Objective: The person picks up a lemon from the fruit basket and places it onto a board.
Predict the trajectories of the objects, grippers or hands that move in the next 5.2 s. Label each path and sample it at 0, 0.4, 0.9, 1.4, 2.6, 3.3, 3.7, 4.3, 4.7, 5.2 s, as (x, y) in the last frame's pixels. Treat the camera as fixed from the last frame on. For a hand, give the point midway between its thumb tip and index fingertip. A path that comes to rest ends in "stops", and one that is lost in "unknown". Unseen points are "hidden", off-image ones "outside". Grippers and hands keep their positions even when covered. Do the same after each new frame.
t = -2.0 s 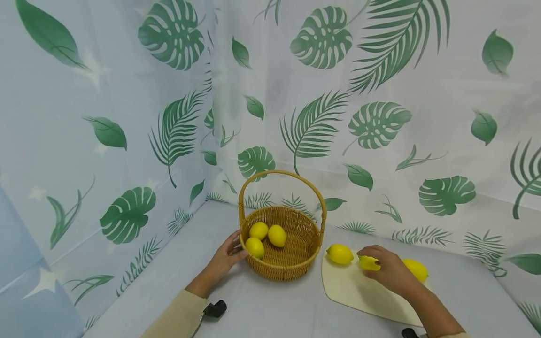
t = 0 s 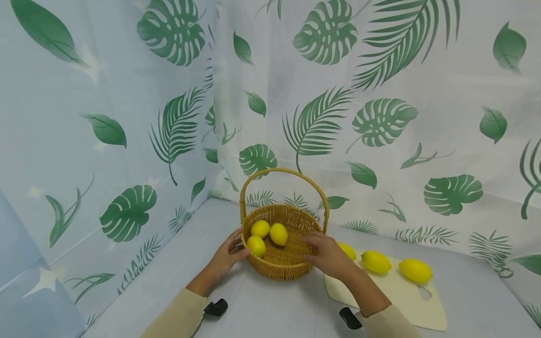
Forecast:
right hand: (309, 248) (298, 246) (292, 240) (287, 234) (285, 233) (287, 239) (289, 240) (292, 238) stops

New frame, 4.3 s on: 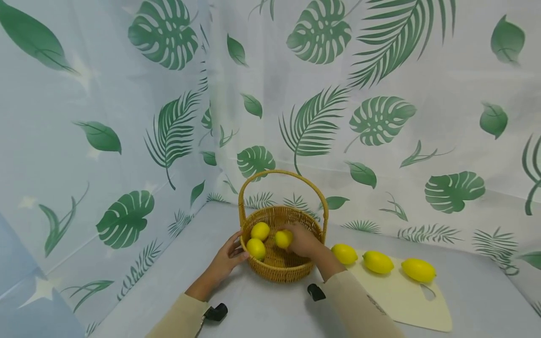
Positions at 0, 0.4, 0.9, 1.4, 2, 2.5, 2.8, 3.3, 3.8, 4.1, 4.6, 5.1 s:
yellow lemon: (283, 238) (284, 238) (287, 240) (291, 242) (301, 248) (309, 253) (317, 259) (331, 268) (342, 272) (342, 276) (343, 279) (343, 281)
right hand: (291, 239) (291, 236) (293, 238) (298, 241) (308, 247) (315, 254) (323, 259) (336, 268) (348, 272) (349, 275) (350, 281) (351, 282)

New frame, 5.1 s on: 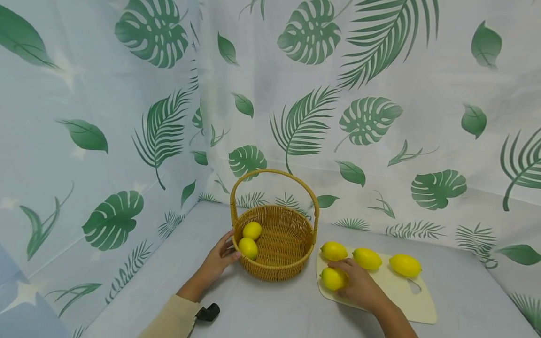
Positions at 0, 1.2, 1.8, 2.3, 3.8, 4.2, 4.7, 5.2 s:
right hand: (341, 278) (341, 276) (332, 263) (306, 252) (263, 245) (258, 241) stops

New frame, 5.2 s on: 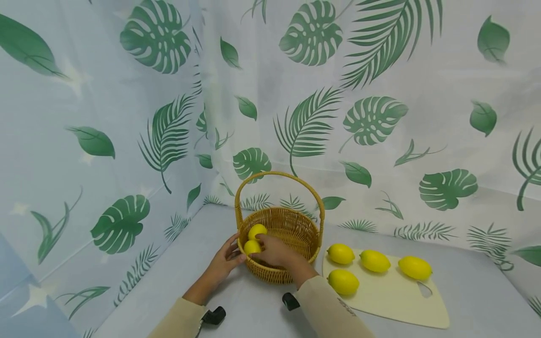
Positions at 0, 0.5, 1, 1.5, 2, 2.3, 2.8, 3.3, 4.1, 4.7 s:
yellow lemon: (252, 249) (253, 250) (256, 252) (261, 253) (266, 251) (271, 250) (278, 249) (286, 249) (312, 258) (326, 265)
right hand: (262, 245) (263, 248) (264, 251) (270, 249) (277, 245) (282, 245) (288, 247) (296, 248) (320, 257) (333, 265)

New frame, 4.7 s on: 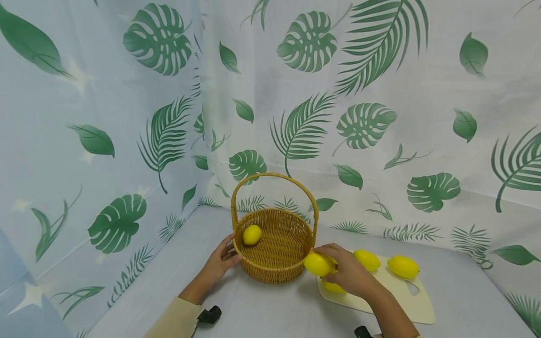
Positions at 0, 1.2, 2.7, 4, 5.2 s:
yellow lemon: (320, 264) (350, 271) (371, 285) stops
right hand: (327, 263) (358, 271) (378, 286) stops

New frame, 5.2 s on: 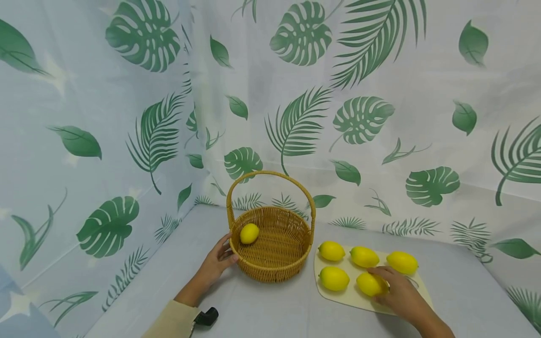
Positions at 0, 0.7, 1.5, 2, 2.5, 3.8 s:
right hand: (377, 284) (370, 274) (332, 257) (307, 249) (290, 247) (265, 241)

